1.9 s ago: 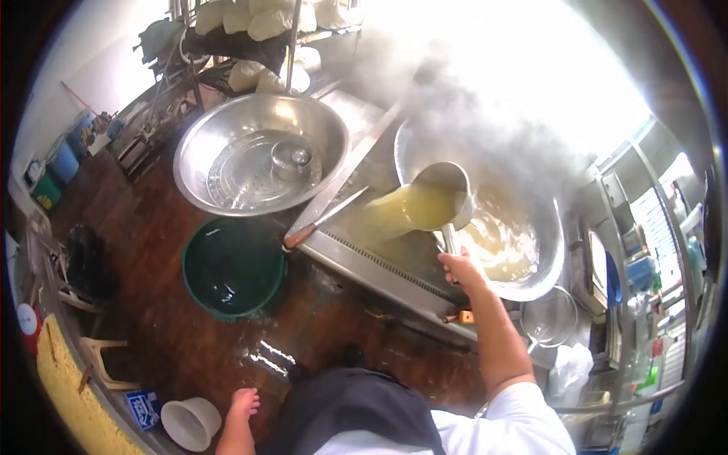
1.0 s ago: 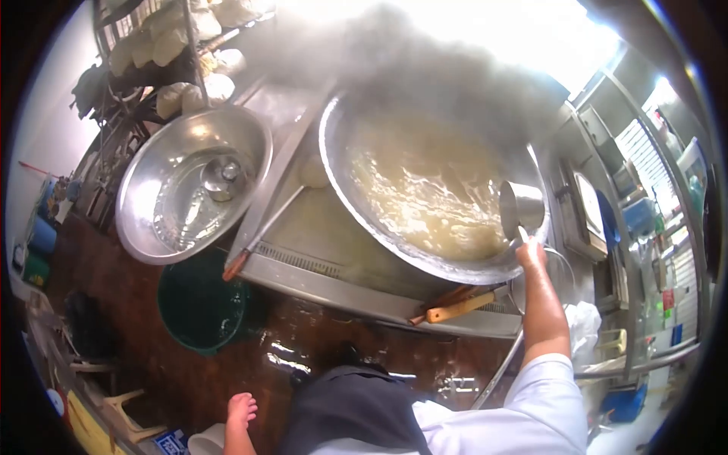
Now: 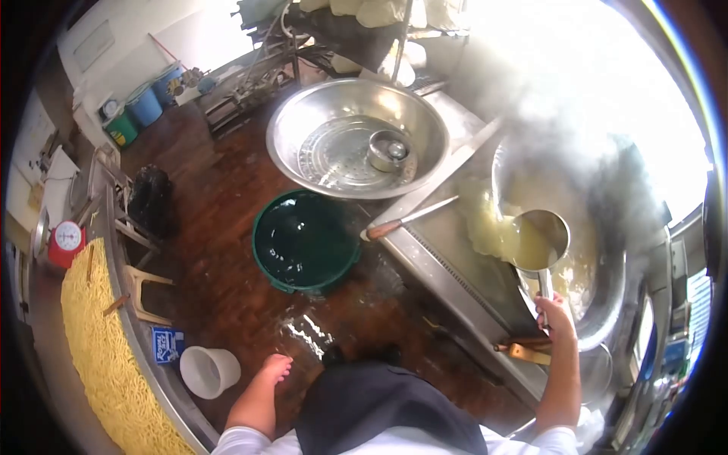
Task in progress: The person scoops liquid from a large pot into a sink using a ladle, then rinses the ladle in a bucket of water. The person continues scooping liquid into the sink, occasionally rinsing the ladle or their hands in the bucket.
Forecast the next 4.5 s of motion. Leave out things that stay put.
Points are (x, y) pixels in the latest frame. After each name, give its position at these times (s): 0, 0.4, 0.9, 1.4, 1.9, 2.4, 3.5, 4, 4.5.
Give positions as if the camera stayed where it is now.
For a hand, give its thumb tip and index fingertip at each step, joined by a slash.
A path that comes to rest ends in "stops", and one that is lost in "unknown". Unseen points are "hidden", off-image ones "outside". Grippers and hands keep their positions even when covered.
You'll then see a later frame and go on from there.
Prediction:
steel saucepan-style ladle: (539, 245) (529, 216) (577, 248) (575, 294) (549, 258) (532, 230) (581, 296) (547, 262) (531, 240)
left hand: (291, 358)/(290, 360) (277, 372)/(276, 373) (298, 358)/(297, 358) (319, 357)/(317, 357) (296, 365)/(295, 367) (283, 365)/(282, 366) (313, 354)/(312, 354) (296, 363)/(294, 364) (285, 364)/(285, 365)
right hand: (538, 297)/(540, 297) (526, 278)/(540, 270) (567, 293)/(579, 287) (565, 325)/(566, 329) (542, 307)/(544, 305) (521, 287)/(528, 286) (575, 326)/(574, 330) (545, 309)/(547, 307) (512, 294)/(521, 288)

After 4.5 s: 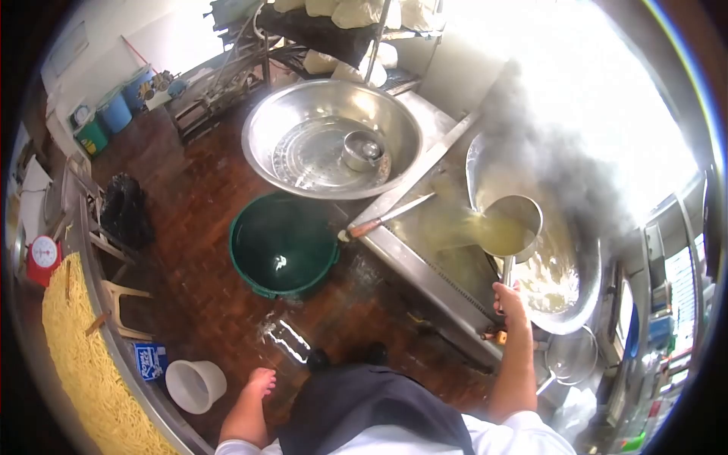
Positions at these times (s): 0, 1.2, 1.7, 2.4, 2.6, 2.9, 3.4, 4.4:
steel saucepan-style ladle: (510, 231) (573, 285) (527, 260) (514, 237) (514, 230) (519, 217) (585, 286) (516, 241)
left hand: (274, 371)/(274, 372) (302, 360)/(300, 362) (297, 372)/(296, 375) (274, 374)/(273, 374) (270, 376)/(268, 376) (278, 361)/(277, 361) (291, 364)/(289, 364) (286, 374)/(284, 376)
right hand: (495, 284)/(503, 278) (564, 314)/(566, 314) (532, 298)/(533, 296) (494, 292)/(501, 288) (496, 290)/(504, 287) (516, 287)/(527, 276) (576, 314)/(579, 311) (504, 293)/(508, 289)

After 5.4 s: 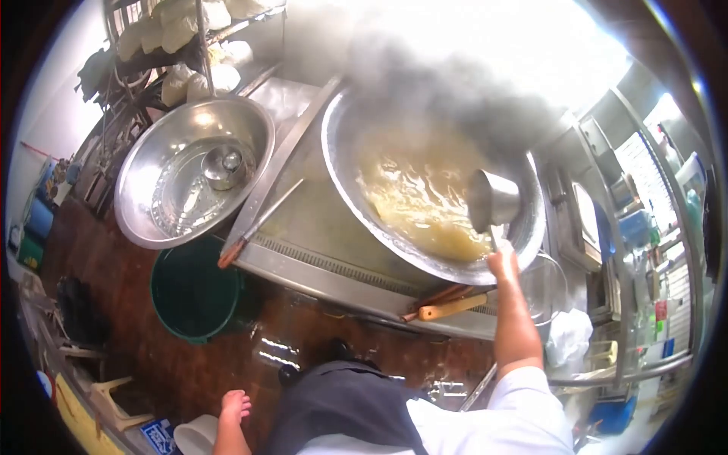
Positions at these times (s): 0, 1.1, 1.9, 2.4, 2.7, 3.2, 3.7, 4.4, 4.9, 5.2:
steel saucepan-style ladle: (494, 202) (395, 214) (376, 185) (517, 216) (460, 221) (402, 205) (379, 196) (489, 204) (439, 215) (407, 204)
left hand: (242, 392)/(244, 390) (246, 407)/(249, 408) (235, 411)/(237, 411) (247, 394)/(246, 395) (257, 392)/(256, 395) (244, 399)/(246, 401) (232, 411)/(233, 412) (244, 395)/(244, 396) (256, 386)/(256, 387) (247, 400)/(247, 402)
right hand: (492, 253)/(498, 246) (413, 272)/(418, 269) (389, 269)/(408, 246) (511, 250)/(519, 241) (463, 257)/(466, 260) (410, 267)/(415, 263) (383, 279)/(400, 262) (489, 244)/(496, 240) (454, 256)/(458, 254) (429, 256)/(432, 256)

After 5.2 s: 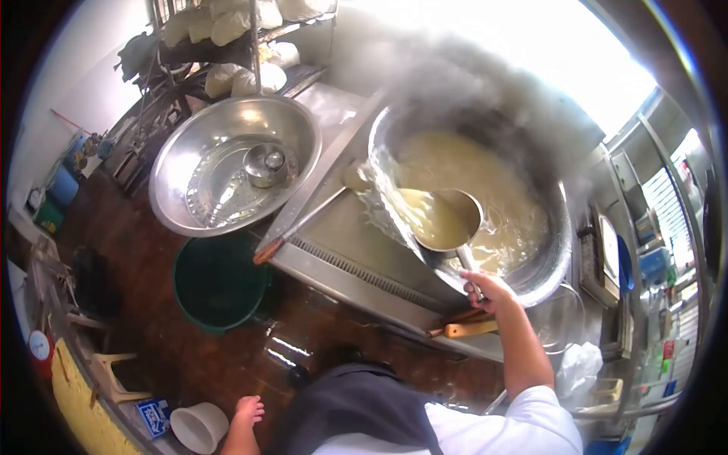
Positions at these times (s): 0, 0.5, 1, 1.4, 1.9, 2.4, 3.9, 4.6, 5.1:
steel saucepan-style ladle: (448, 224) (422, 214) (437, 194) (537, 243) (469, 233) (421, 210) (476, 236) (418, 205) (404, 175)
left hand: (258, 395)/(258, 397) (249, 402)/(250, 403) (253, 402)/(254, 402) (261, 385)/(261, 384) (272, 398)/(272, 398) (255, 397)/(255, 397) (267, 386)/(268, 386) (245, 395)/(246, 395) (245, 410)/(245, 411)
right hand: (464, 276)/(466, 276) (425, 283)/(441, 270) (453, 267)/(468, 251) (534, 277)/(539, 271) (478, 274)/(485, 275) (436, 271)/(440, 268) (484, 273)/(488, 274) (430, 264)/(436, 264) (432, 250)/(443, 227)

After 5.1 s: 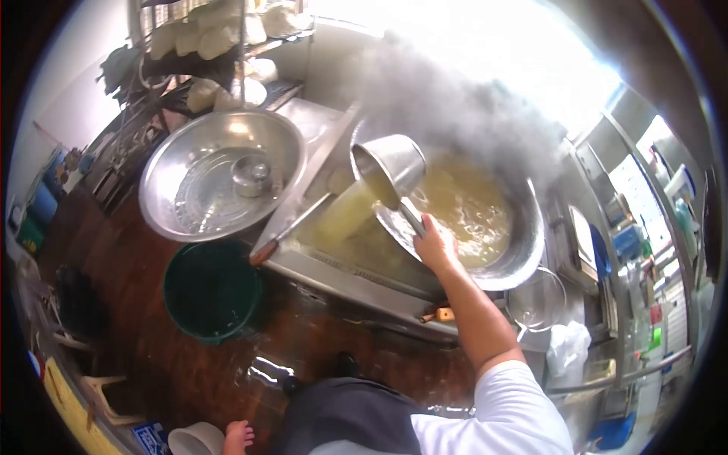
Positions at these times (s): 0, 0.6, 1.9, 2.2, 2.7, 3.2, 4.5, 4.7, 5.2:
steel saucepan-style ladle: (389, 173) (513, 232) (399, 200) (390, 184) (476, 191) (494, 232) (392, 183) (386, 174) (482, 200)
left hand: (246, 420)/(246, 421) (260, 387)/(261, 387) (244, 408)/(246, 409) (246, 418)/(247, 419) (251, 396)/(251, 397) (265, 387)/(265, 387) (244, 414)/(245, 416) (246, 419)/(247, 420) (254, 394)/(255, 394)
right hand: (418, 237)/(426, 216) (513, 258)/(516, 256) (410, 255)/(416, 256) (408, 247)/(417, 238) (480, 235)/(487, 230) (498, 259)/(501, 259) (402, 238)/(409, 237) (405, 233)/(416, 221) (488, 236)/(492, 229)

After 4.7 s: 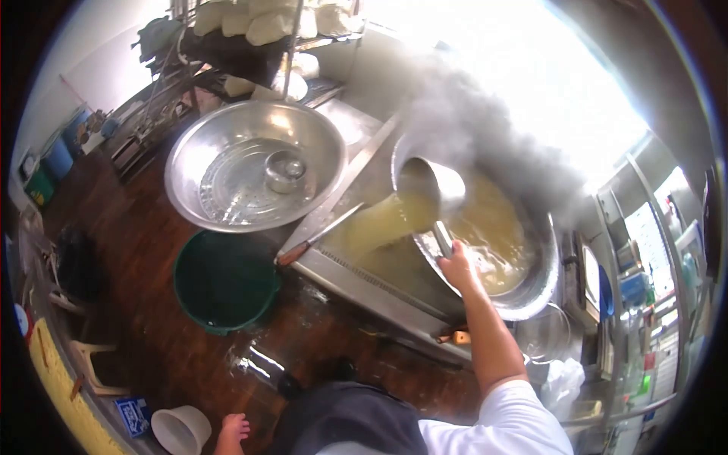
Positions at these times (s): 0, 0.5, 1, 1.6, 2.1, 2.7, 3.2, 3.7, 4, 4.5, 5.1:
steel saucepan-style ladle: (431, 196) (509, 232) (503, 263) (460, 236) (439, 234) (424, 207) (182, 258) (223, 277) (215, 293) (267, 216) (437, 120)
left hand: (243, 414)/(243, 415) (258, 391)/(258, 391) (280, 383)/(279, 382) (260, 417)/(259, 417) (252, 421)/(252, 422) (247, 428)/(248, 428) (230, 442)/(232, 443) outside outside (221, 401)/(223, 403) (277, 274)/(280, 274)
right hand: (441, 256)/(452, 246) (510, 267)/(515, 261) (506, 293)/(509, 294) (461, 282)/(461, 282) (430, 288)/(435, 285) (429, 281)/(446, 262) (230, 332)/(234, 321) (247, 307)/(247, 296) (234, 323)/(238, 322) (335, 274)/(323, 275) (443, 145)/(448, 149)

